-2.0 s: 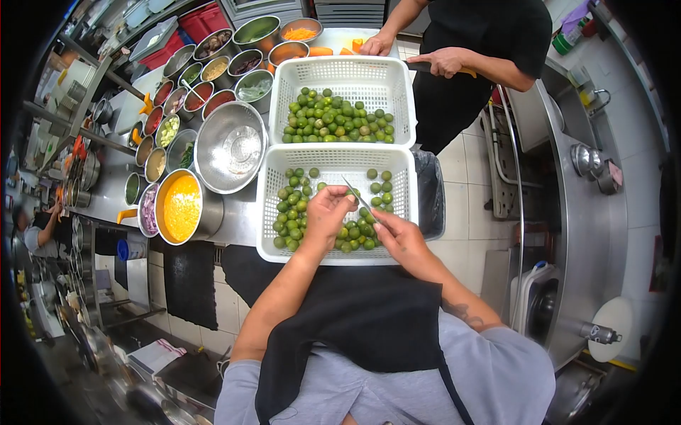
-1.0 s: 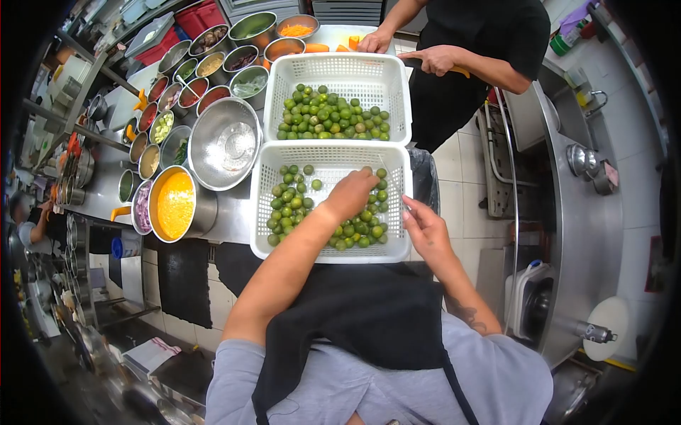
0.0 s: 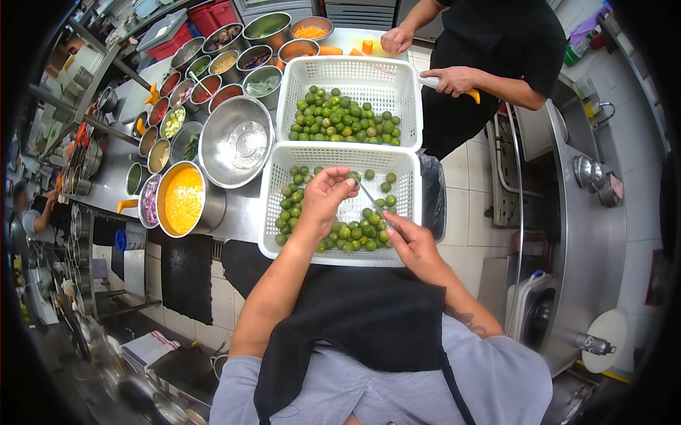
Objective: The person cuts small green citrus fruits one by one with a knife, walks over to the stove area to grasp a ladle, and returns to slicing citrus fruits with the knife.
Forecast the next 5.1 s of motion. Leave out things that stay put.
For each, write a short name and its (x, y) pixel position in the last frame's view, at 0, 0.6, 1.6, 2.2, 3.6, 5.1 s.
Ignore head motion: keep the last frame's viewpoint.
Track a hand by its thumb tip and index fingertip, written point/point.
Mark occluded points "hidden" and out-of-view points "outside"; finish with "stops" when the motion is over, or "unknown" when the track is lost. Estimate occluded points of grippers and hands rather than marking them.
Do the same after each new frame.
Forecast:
small knife with patterned handle: (373, 202) (370, 205) (368, 206) (355, 215) (321, 222) hidden
left hand: (352, 181)/(348, 172) (354, 190)/(349, 181) (344, 185)/(339, 178) (358, 205)/(364, 219) (309, 208)/(321, 215) (306, 212)/(319, 219)
right hand: (389, 233)/(385, 216) (385, 237)/(381, 220) (384, 237)/(382, 221) (360, 236)/(363, 191) unknown

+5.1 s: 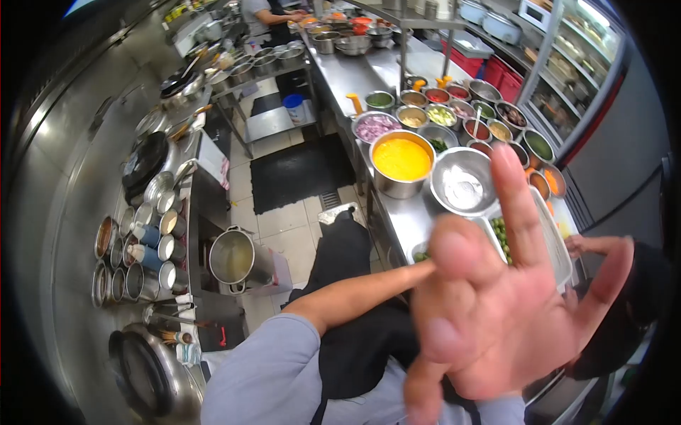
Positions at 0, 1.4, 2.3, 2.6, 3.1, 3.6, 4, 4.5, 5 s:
small knife with patterned handle: hidden hidden (465, 263) (401, 252) (263, 256) (239, 242) (253, 218) (245, 159) (216, 126)
left hand: (463, 267)/(459, 278) (460, 269)/(458, 279) (471, 281)/(464, 288) (412, 267)/(409, 276) (265, 255)/(272, 260) (240, 241)/(246, 244) (253, 217)/(258, 221) (246, 158)/(251, 160) (218, 125)/(221, 126)
right hand: (613, 225)/(490, 160) (619, 301)/(576, 247) (460, 300)/(475, 281) (406, 291)/(420, 259) (275, 282)/(274, 256) (284, 263)/(286, 244) (315, 233)/(318, 215) (285, 162)/(290, 152) (249, 118)/(254, 112)

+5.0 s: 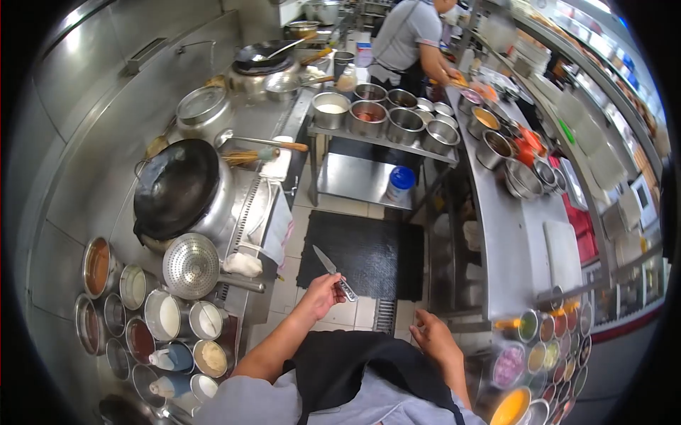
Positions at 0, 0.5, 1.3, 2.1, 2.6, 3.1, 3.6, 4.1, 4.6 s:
small knife with patterned handle: (334, 273) (303, 213) (238, 159) (225, 144) (237, 140) (237, 128) (241, 123) (246, 116) (247, 113)
steel ladle with wooden handle: (262, 141) (262, 141) (258, 143) (251, 67) (228, 55) (237, 103) (253, 130) stops
left hand: (338, 274)/(343, 280) (301, 207)/(308, 211) (235, 159)/(241, 158) (224, 143)/(229, 143) (233, 139)/(239, 140) (236, 127)/(239, 129) (240, 121)/(244, 124) (244, 116)/(249, 117) (246, 112)/(250, 114)
right hand: (412, 330)/(418, 312) (388, 229)/(387, 218) (300, 147)/(295, 141) (269, 75)/(266, 72) (246, 56)/(245, 55) (271, 98)/(263, 96) (288, 128)/(280, 122) stops

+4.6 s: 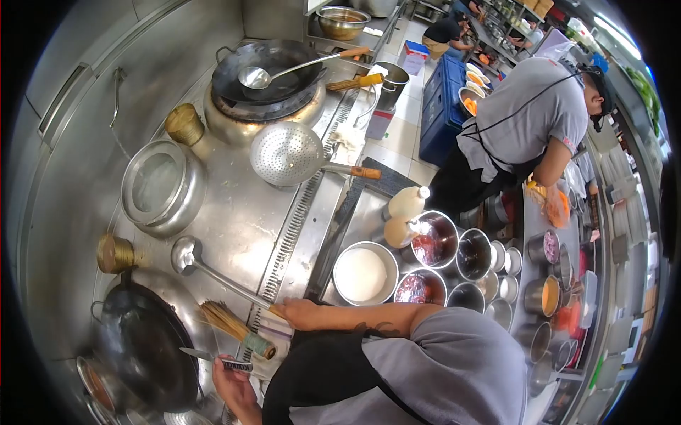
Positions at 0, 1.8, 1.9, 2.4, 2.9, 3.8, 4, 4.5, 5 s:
small knife with patterned handle: (217, 359) (271, 355) (272, 367) outside outside outside outside hidden hidden
left hand: (215, 361)/(222, 358) (255, 348)/(261, 344) (254, 362)/(262, 357) outside outside outside outside outside unknown
right hand: (289, 318)/(276, 304) (523, 181)/(533, 170) (405, 229)/(402, 210) outside outside outside outside unknown

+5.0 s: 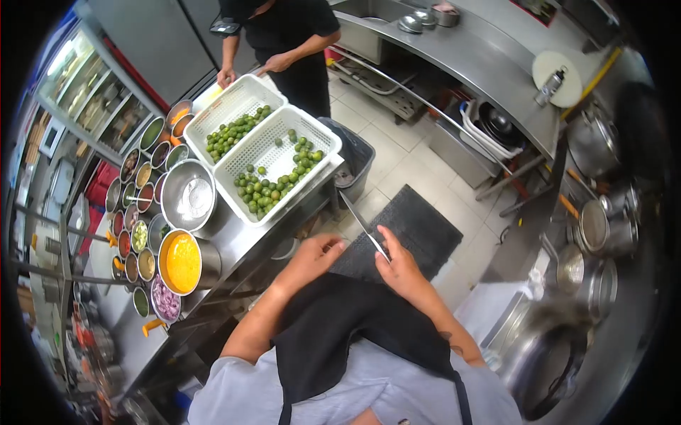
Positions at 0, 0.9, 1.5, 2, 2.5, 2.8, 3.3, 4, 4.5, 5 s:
small knife with patterned handle: (365, 228) (345, 146) (325, 126) (322, 130) (294, 132) (295, 148) (277, 172) (283, 171) (276, 171) (275, 172)
small green lime: hidden hidden (285, 155) (282, 148) (297, 148) hidden hidden hidden hidden hidden
left hand: (343, 248)/(343, 245) (300, 171)/(294, 169) (282, 155)/(281, 152) (283, 149)/(276, 146) (286, 146)/(295, 144) (289, 142)/(304, 147) (268, 164)/(281, 164) (273, 166)/(284, 165) (269, 165)/(279, 164) (268, 165)/(277, 164)
right hand: (377, 255)/(382, 228) (360, 161)/(358, 150) (347, 136)/(338, 130) (344, 133)/(333, 132) (316, 136)/(298, 126) (309, 147)/(290, 129) (389, 192)/(403, 193) (388, 203)/(397, 200) (370, 185)/(375, 180) (381, 143)/(379, 137)

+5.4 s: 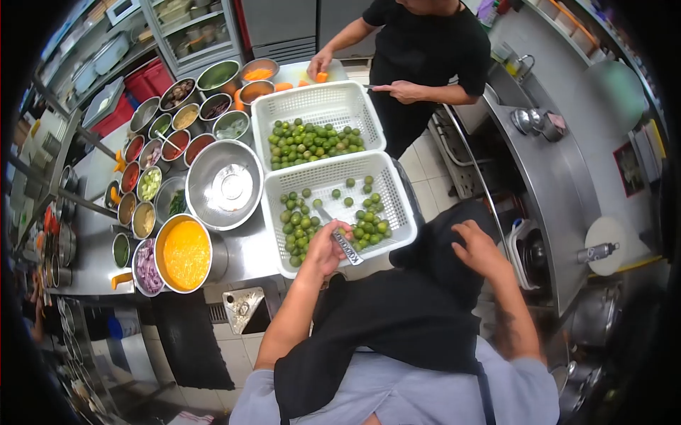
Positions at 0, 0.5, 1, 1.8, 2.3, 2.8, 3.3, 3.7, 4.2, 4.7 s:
small knife with patterned handle: (338, 235) (340, 234) (340, 234) (362, 209) (360, 222) (352, 224) (347, 225) (343, 222) stops
left hand: (335, 220)/(348, 228) (335, 219)/(348, 228) (337, 220)/(349, 227) (357, 223)/(365, 220) (323, 222)/(315, 207) (323, 220)/(312, 206) (319, 215)/(312, 204) (320, 215)/(311, 206) (320, 215)/(310, 205) (327, 217)/(322, 211)
right hand: (457, 245)/(457, 228) (439, 225)/(437, 205) (447, 208)/(447, 190) (376, 233)/(371, 208) (376, 244)/(370, 225) (374, 243)/(369, 230) (370, 241)/(366, 233) unknown

